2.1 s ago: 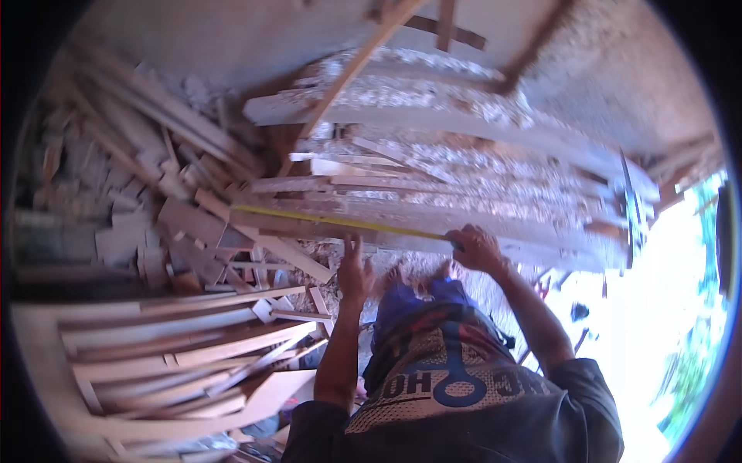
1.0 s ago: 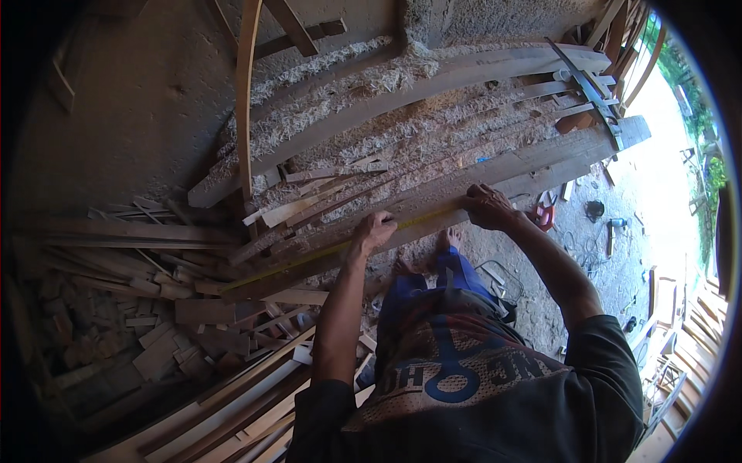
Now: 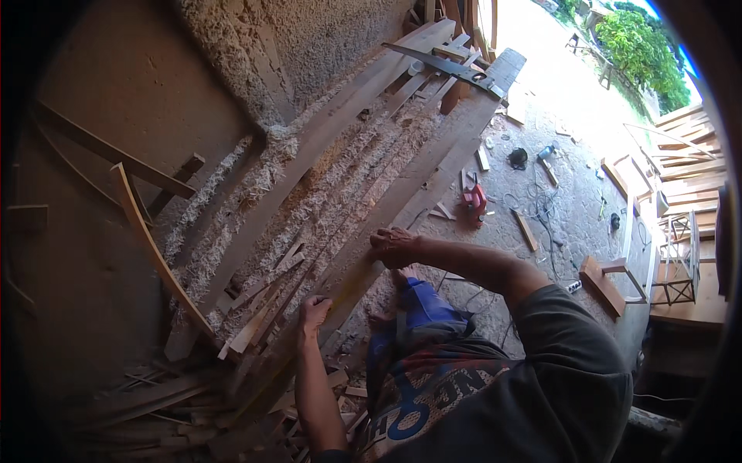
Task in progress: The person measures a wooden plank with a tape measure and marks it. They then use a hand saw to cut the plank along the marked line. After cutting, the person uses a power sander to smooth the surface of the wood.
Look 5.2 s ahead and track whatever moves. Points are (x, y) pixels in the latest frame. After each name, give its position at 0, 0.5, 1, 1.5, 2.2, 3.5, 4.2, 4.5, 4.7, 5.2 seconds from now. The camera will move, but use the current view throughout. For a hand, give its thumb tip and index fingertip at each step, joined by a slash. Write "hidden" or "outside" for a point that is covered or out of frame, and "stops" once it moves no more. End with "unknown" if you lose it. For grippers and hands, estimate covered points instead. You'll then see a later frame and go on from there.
green tape measure with yellow blade: (378, 249) (374, 251) (372, 314) (347, 346) (322, 166) (306, 128) stops
hand saw with wooden handle: (454, 69) (454, 69) (454, 69) (454, 69) (454, 69) (445, 72) (481, 58) (520, 105) (533, 132) (533, 127)
long wooden plank: (296, 341) (296, 341) (296, 341) (296, 341) (296, 341) (344, 295) (354, 264) (357, 237) (367, 225) (364, 239)
shorter wooden plank piece: (429, 191) (429, 191) (429, 191) (429, 191) (429, 191) (462, 118) (459, 82) (464, 81) (481, 86) (467, 112)
left hand: (330, 299)/(329, 301) (328, 299)/(326, 299) (332, 300)/(329, 301) (331, 303)/(324, 303) (339, 313)/(330, 308) (336, 287)/(323, 294) (372, 236)/(350, 244) (382, 210)/(363, 211) (399, 192)/(380, 191) (442, 159)/(424, 156)
right hand: (385, 258)/(373, 259) (383, 257)/(372, 257) (384, 317)/(370, 317) (360, 358)/(351, 353) (320, 171)/(314, 160) (491, 91)/(496, 84) (501, 94)/(504, 83) (530, 146)/(532, 137) (537, 173)/(539, 165) (541, 178)/(554, 153)

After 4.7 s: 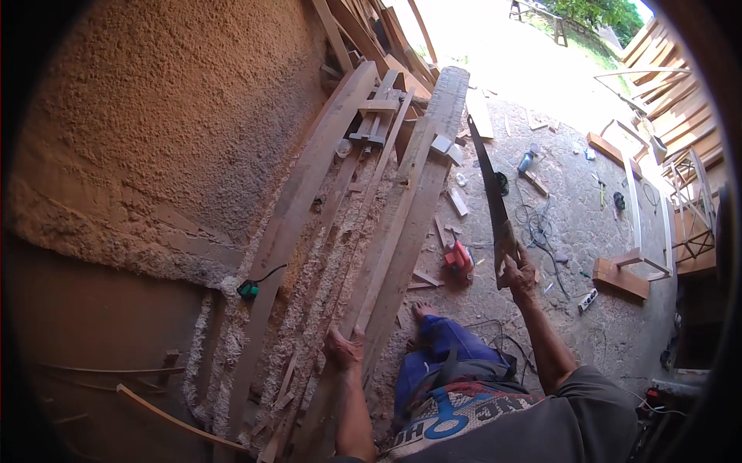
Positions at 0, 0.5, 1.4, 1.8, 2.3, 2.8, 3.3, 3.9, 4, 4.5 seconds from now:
hand saw with wooden handle: (494, 203) (477, 251) (444, 289) (443, 288) (469, 299) (399, 271) (398, 268) (406, 270) (422, 292) (419, 288)
long wooden plank: (347, 341) (339, 371) (343, 375) (342, 375) (337, 377) (335, 375) (334, 371) (338, 366) (328, 381) (332, 382)
shorter wooden plank piece: (406, 185) (403, 214) (415, 188) (415, 186) (410, 192) (411, 186) (413, 188) (418, 187) (400, 197) (406, 196)
left hand: (356, 328)/(338, 332) (390, 279)/(370, 282) (381, 273)/(368, 282) (373, 268)/(363, 279) (370, 264)/(359, 277) (386, 281)/(358, 268) (388, 283)/(362, 270) (380, 293)/(353, 281) stops
right hand: (507, 258)/(510, 241) (494, 319)/(511, 279) (491, 318)/(488, 297) (486, 316)/(482, 292) (522, 327)/(518, 305) (439, 297)/(433, 275) (441, 295)/(432, 271) (458, 311)/(449, 288) (477, 318)/(468, 295) (468, 310)/(458, 290)

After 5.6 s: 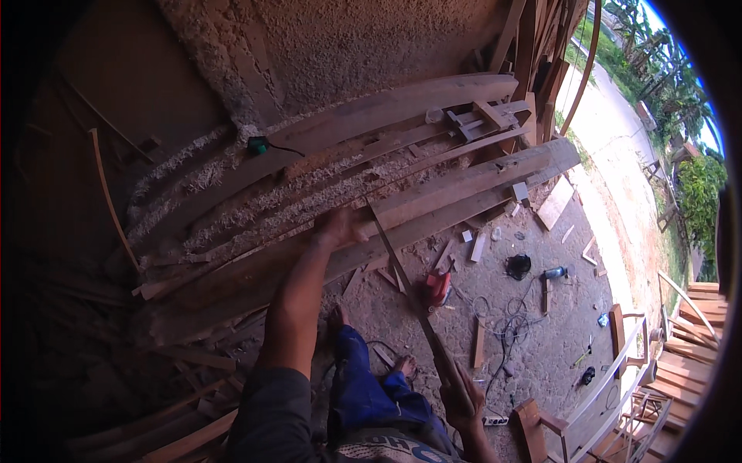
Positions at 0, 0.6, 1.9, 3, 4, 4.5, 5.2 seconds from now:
hand saw with wooden handle: (413, 299) (403, 289) (393, 269) (415, 302) (412, 304) (405, 308) (381, 229)
right hand: (433, 372)/(445, 347) (419, 347)/(431, 319) (413, 330)/(421, 301) (430, 370)/(440, 346) (431, 372)/(439, 346) (432, 374)/(438, 348) (390, 275)/(396, 245)

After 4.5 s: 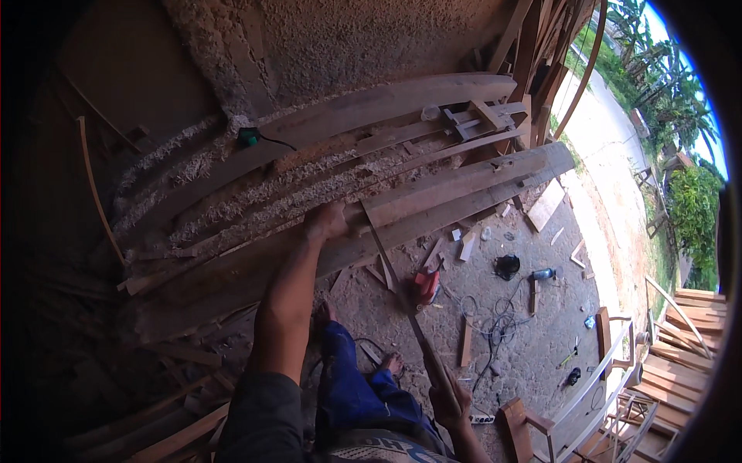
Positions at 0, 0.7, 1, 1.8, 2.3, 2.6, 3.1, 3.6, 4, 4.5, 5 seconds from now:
hand saw with wooden handle: (408, 310) (388, 229) (386, 224) (405, 261) (398, 258) (400, 242) (397, 239) (394, 244) (420, 292) (418, 294) (402, 271)
long wooden plank: (243, 263) (254, 265) (260, 265) (275, 276) (265, 274) (272, 269) (274, 265) (272, 267) (274, 266) (280, 264) (277, 272)
shorter wooden plank piece: (452, 184) (469, 191) (470, 189) (454, 174) (450, 175) (457, 173) stops
left hand: (363, 238)/(356, 209) (359, 231)/(348, 211) (371, 238)/(359, 219) (365, 238)/(354, 220) (361, 238)/(351, 223) (365, 235)/(356, 218) (368, 235)/(357, 219) (359, 230)/(351, 221) (348, 230)/(346, 220) (358, 231)/(368, 205) (355, 235)/(378, 210)
right hand: (431, 377)/(439, 352) (395, 276)/(402, 246) (397, 265)/(402, 235) (435, 324)/(439, 297) (428, 316)/(432, 288) (424, 292)/(426, 264) (418, 292)/(422, 265) (419, 298)/(422, 271) (444, 357)/(450, 329) (446, 360)/(450, 334) (430, 335)/(435, 309)

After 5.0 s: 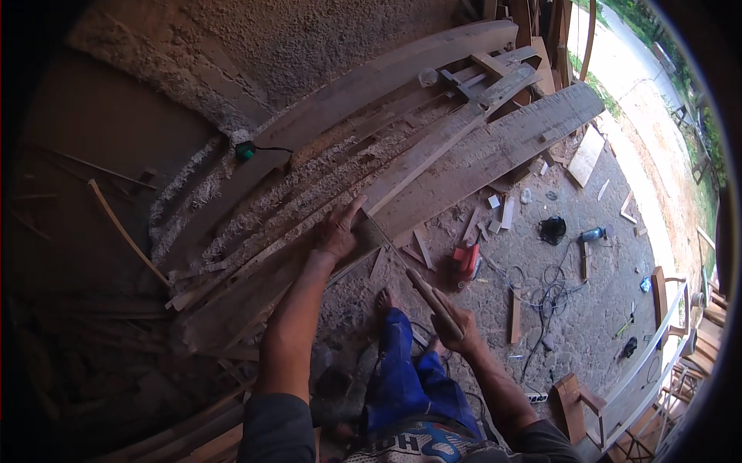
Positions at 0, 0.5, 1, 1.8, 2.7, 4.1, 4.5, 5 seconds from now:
hand saw with wooden handle: (400, 257) (401, 258) (402, 261) (405, 257) (544, 186) (526, 148) stops
long wooden plank: (274, 281) (271, 275) (271, 274) (270, 274) (270, 272) (300, 263) (340, 236) (272, 288)
shorter wooden plank piece: (448, 134) (446, 130) (448, 128) (450, 132) (451, 122) (438, 147) (433, 150) (377, 154)
left hand: (347, 227)/(364, 196) (345, 226)/(360, 196) (347, 226)/(361, 195) (351, 224)/(365, 193) (357, 228)/(364, 194) (323, 233)/(320, 208) (371, 198)/(368, 182) (383, 214)/(354, 166)
right hand: (440, 323)/(441, 295) (438, 320)/(439, 293) (437, 319)/(439, 291) (439, 314)/(440, 286) (496, 253)/(492, 229) (439, 175)/(437, 157) (428, 183)/(432, 160) (348, 248)/(374, 207)

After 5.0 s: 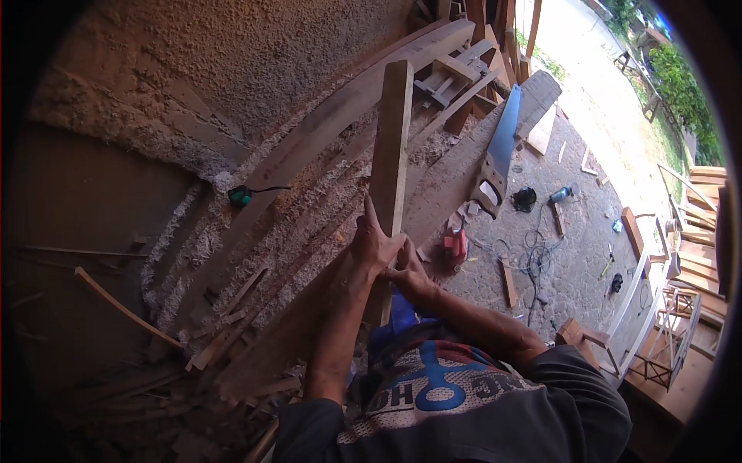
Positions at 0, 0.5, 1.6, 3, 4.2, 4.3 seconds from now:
shorter wooden plank piece: (388, 185) (360, 259) (362, 252) (373, 232) (311, 285) (312, 285)
left hand: (406, 239)/(368, 199) (351, 312)/(323, 285) (295, 349)/(288, 348) (378, 258)/(350, 232) (317, 314)/(291, 285) (318, 314)/(293, 285)
right hand: (383, 275)/(392, 232) (393, 216)/(387, 217) (425, 170)/(425, 162) (411, 166)/(420, 157) (473, 218)/(469, 193) (474, 218)/(470, 192)

